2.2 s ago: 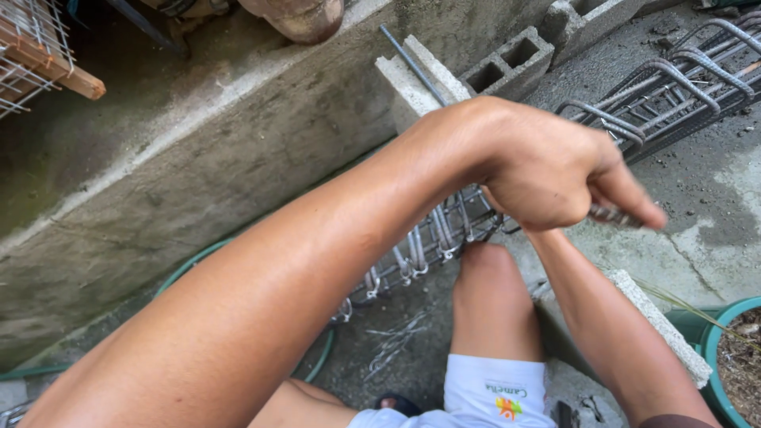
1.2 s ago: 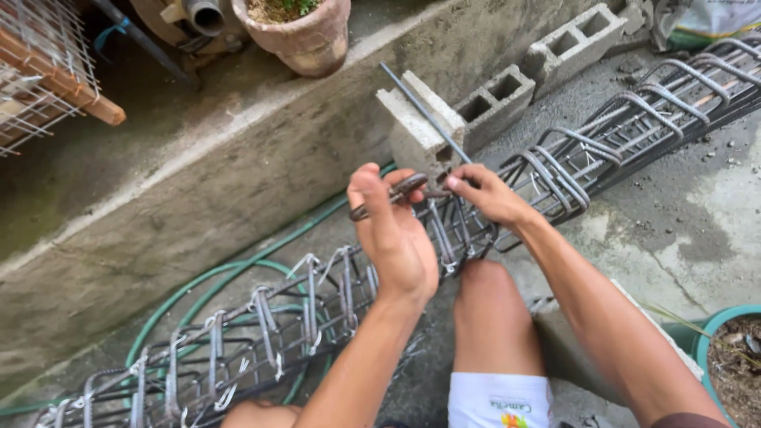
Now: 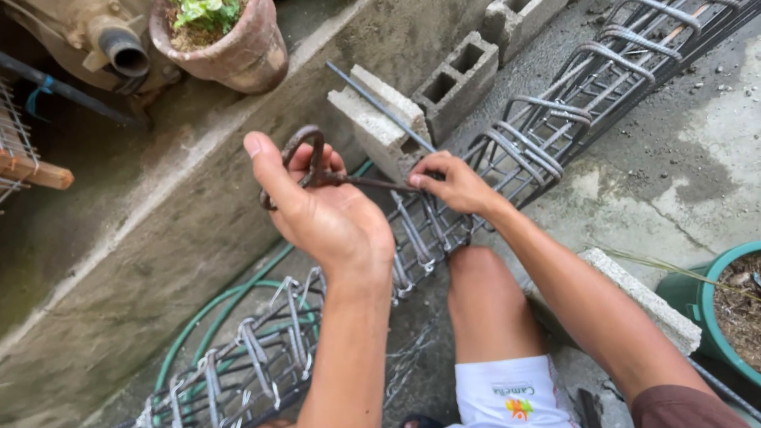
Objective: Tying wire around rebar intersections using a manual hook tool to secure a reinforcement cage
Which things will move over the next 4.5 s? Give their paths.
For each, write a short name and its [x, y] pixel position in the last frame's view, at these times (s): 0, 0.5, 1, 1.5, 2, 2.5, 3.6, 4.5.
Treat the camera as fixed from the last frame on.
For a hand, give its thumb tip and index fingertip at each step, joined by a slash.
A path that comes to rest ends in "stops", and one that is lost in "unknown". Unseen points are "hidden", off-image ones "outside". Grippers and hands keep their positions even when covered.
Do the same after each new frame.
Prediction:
metal hook tool with loop handle: [337, 178] [365, 176] [390, 225] [367, 222] [366, 206] [368, 201] [359, 215] [347, 193]
left hand: [256, 147]/[274, 140] [341, 155]/[345, 159] [397, 222]/[382, 193] [362, 239]/[366, 213] [365, 215]/[358, 171] [376, 219]/[349, 162] [302, 251]/[349, 219] [250, 201]/[321, 182]
right hand: [411, 180]/[412, 180] [420, 171]/[408, 178] [407, 201]/[405, 185] [408, 203]/[404, 192] [435, 174]/[408, 170] [435, 164]/[414, 165] [429, 168]/[413, 169] [434, 185]/[413, 185]

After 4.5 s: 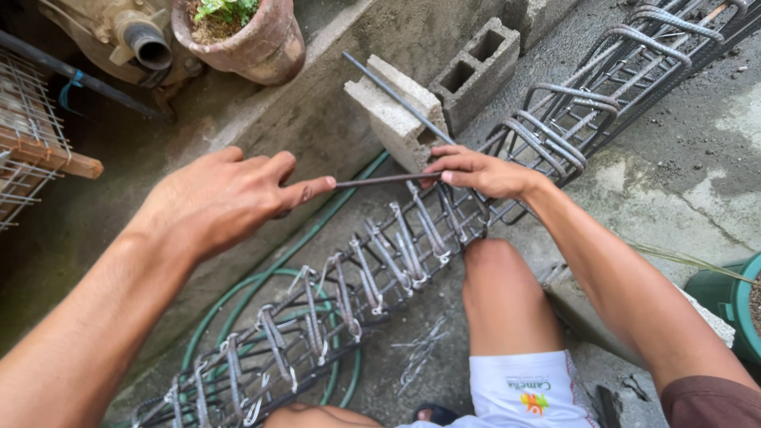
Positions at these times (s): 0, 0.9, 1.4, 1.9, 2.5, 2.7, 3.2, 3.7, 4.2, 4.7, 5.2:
metal hook tool with loop handle: [357, 183] [351, 170] [335, 164] [342, 179] [356, 189] [344, 190] [335, 208] [323, 231] [324, 221] [369, 221] [385, 235]
left hand: [261, 189]/[331, 172] [271, 169]/[335, 163] [289, 162]/[243, 74] [317, 137]/[284, 134] [323, 168]/[306, 142] [321, 173]/[306, 147] [322, 191]/[313, 167] [311, 239]/[316, 222] [302, 214]/[299, 213] [338, 238]/[341, 242] [364, 278]/[358, 254]
right hand: [446, 178]/[425, 177] [433, 194]/[432, 187] [432, 194]/[436, 188] [432, 193]/[435, 186] [434, 199]/[438, 144] [432, 196]/[438, 150] [428, 195]/[437, 147] [429, 194]/[438, 146] [429, 189]/[432, 140] [440, 180]/[446, 169] [458, 171]/[462, 156]

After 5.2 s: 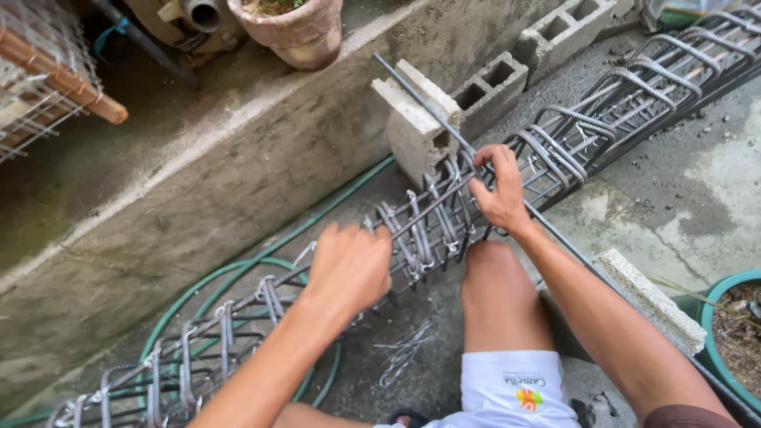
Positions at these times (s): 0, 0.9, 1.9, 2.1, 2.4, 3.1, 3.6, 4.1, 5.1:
metal hook tool with loop handle: [407, 226] [287, 385] [296, 367] [296, 366] [305, 366] [316, 356] [315, 354] [311, 350] [293, 371]
folded piece of tie wire: hidden hidden hidden hidden hidden [414, 305] [413, 305] [404, 305] [381, 311]
left hand: [382, 264]/[377, 242] [308, 403]/[310, 415] [300, 385]/[302, 407] [300, 383]/[302, 404] [308, 379]/[314, 395] [317, 375]/[320, 392] [314, 378]/[316, 395] [310, 374]/[311, 391] [317, 369]/[330, 358]
right hand: [473, 180]/[479, 167] [445, 325]/[435, 306] [432, 297]/[442, 297] [437, 299]/[436, 299] [435, 297]/[446, 299] [435, 301]/[446, 302] [434, 299]/[441, 301] [421, 299]/[428, 296] [404, 297]/[417, 309]

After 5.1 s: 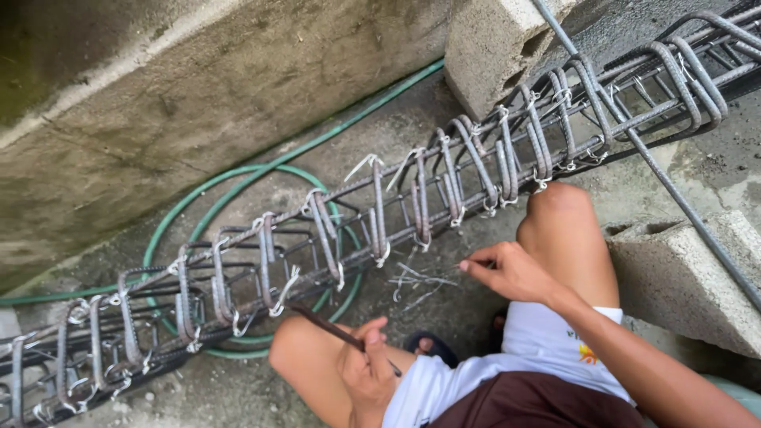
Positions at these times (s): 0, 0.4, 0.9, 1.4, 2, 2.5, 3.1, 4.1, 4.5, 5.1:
metal hook tool with loop handle: [341, 334] [363, 331] [499, 328] [511, 300] [563, 186] [583, 159] [585, 189] [543, 260] [546, 201] [530, 169]
folded piece of tie wire: [434, 277] [451, 294] [516, 275] [559, 259] [575, 192] [582, 171] [591, 193] [591, 229] [590, 202] [566, 175]
left hand: [371, 335]/[382, 323] [385, 333]/[387, 313] [485, 337]/[485, 317] [523, 322]/[533, 342] [555, 239]/[554, 279] [570, 203]/[586, 231] [585, 241]/[586, 267] [567, 300]/[570, 306] [579, 268]/[586, 281] [555, 211]/[565, 223]
right hand: [464, 264]/[475, 279] [489, 274]/[485, 275] [542, 243]/[520, 225] [592, 211]/[558, 199] [560, 150]/[556, 99] [563, 111]/[552, 116] [607, 72]/[587, 80] [601, 189]/[585, 171] [620, 122]/[594, 117] [596, 94]/[587, 95]

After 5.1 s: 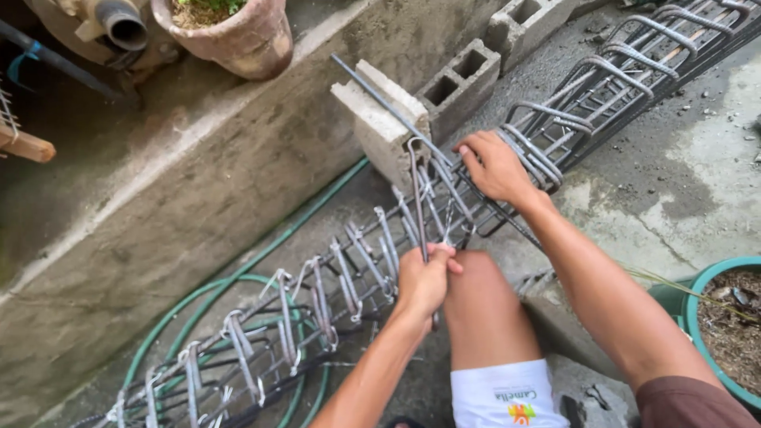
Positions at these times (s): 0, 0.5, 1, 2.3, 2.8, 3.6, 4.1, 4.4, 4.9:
metal hook tool with loop handle: [420, 220] [431, 212] [421, 205] [429, 179] [421, 155] [416, 140] [405, 136] [389, 183] [391, 209]
folded piece of tie wire: [449, 219] [450, 212] [439, 206] [451, 183] [445, 168] [444, 165] [435, 159] [442, 158] [450, 147]
left hand: [447, 251]/[457, 259] [447, 238]/[461, 246] [443, 231]/[461, 242] [450, 213]/[465, 219] [447, 181]/[456, 190] [439, 164]/[442, 173] [417, 167]/[412, 181] [377, 217]/[381, 218] [370, 245]/[372, 239]
right hand: [460, 149]/[457, 149] [444, 158]/[444, 150] [449, 151]/[454, 148] [444, 151]/[442, 145] [441, 152]/[440, 146] [435, 185]/[440, 144] [432, 179]/[442, 146] [434, 174]/[445, 151] [436, 167]/[446, 155]

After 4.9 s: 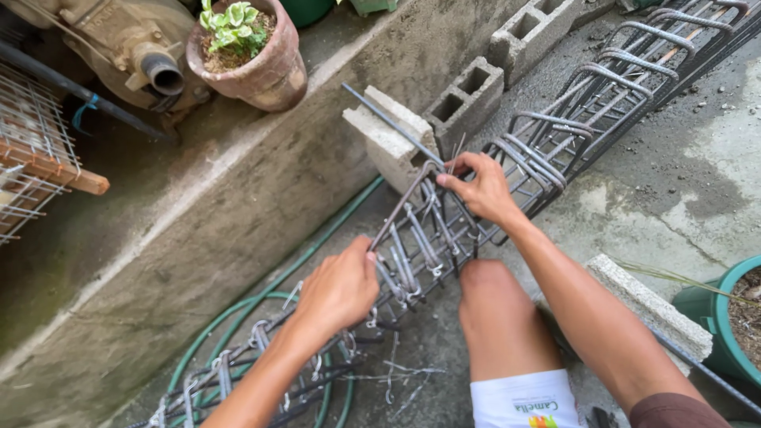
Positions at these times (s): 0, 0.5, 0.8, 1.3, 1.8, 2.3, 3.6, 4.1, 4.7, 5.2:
metal hook tool with loop handle: [389, 224] [389, 194] [381, 181] [388, 174] [396, 176] [393, 204] [411, 132] [435, 128] [490, 117] [536, 108]
left hand: [369, 258]/[374, 253] [371, 217]/[381, 205] [372, 195]/[375, 196] [375, 185]/[370, 188] [381, 183]/[375, 190] [377, 233]/[372, 213] [425, 140]/[398, 113] [524, 99]/[472, 130] [593, 31]/[536, 53] [587, 91]/[603, 92]
right hand: [437, 181]/[446, 168] [433, 184]/[446, 163] [432, 186]/[443, 156] [431, 186]/[442, 155] [446, 158]/[439, 156] [447, 155]/[447, 164] [448, 161]/[441, 164] [449, 160]/[442, 169] [457, 163]/[458, 171] [462, 166]/[459, 166]

